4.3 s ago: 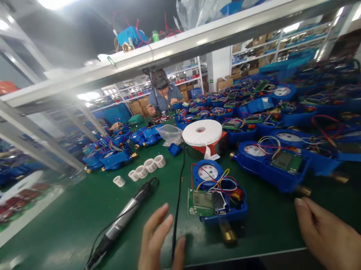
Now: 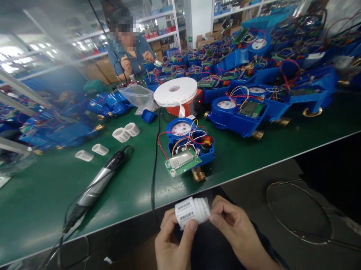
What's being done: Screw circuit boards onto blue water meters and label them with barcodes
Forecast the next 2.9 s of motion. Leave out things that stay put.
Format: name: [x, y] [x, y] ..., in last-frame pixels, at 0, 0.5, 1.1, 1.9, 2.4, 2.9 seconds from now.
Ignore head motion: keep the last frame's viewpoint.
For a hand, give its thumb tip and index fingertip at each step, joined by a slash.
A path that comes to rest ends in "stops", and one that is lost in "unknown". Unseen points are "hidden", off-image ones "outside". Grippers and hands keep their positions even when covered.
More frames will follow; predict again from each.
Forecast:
left hand: [194, 218]/[191, 216] [191, 213]/[187, 209] [189, 210]/[181, 204] [185, 210]/[178, 205] [201, 215]/[189, 212] [196, 219]/[184, 214]
right hand: [207, 212]/[214, 226] [214, 205]/[218, 219] [211, 210]/[219, 225] [216, 203]/[219, 217] [209, 216]/[212, 226] [212, 213]/[210, 200]

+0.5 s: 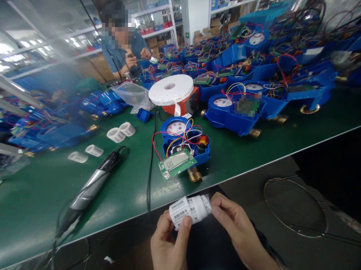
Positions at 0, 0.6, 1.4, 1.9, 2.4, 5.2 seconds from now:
small roll of barcode labels: [188, 211] [186, 210] [186, 210] [190, 213] [187, 214] [100, 143]
left hand: [187, 215]/[183, 210] [184, 212]/[177, 205] [180, 212]/[174, 207] [197, 217]/[185, 214] [192, 221]/[180, 215] [104, 166]/[103, 163]
right hand: [210, 206]/[214, 220] [207, 211]/[215, 226] [212, 204]/[216, 218] [205, 217]/[208, 227] [208, 214]/[206, 201] unknown

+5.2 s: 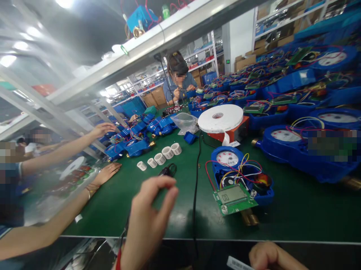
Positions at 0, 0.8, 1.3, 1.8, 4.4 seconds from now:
blue water meter: [240, 177] [240, 177] [240, 177] [240, 177] [225, 175]
green circuit board with LCD: [234, 198] [234, 198] [225, 173] [224, 176] [212, 163]

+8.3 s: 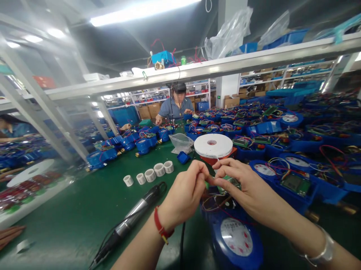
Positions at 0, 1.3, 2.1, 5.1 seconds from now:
green circuit board with LCD: [225, 185] [229, 181] [231, 175] [255, 210]
left hand: [205, 175]/[210, 180] [223, 170]/[228, 174] [215, 170]/[223, 154] unknown
right hand: [214, 178]/[215, 187] [236, 177]/[238, 189] [232, 174]/[231, 175] unknown

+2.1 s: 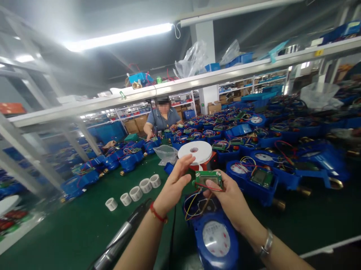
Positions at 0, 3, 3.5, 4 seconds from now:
green circuit board with LCD: [209, 179] [232, 210] [232, 210] hidden
large white tape roll: [195, 152] [195, 152] [196, 152] [167, 155]

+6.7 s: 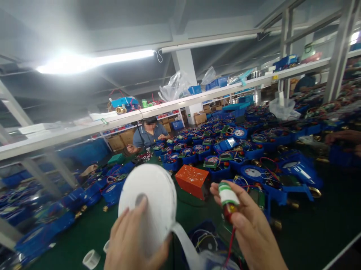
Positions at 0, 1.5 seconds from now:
large white tape roll: [147, 208] [184, 172]
green battery with orange end: [228, 200] [169, 229]
left hand: [160, 215]/[146, 189] [178, 233]/[181, 218]
right hand: [233, 206]/[225, 185] [200, 259]/[195, 239]

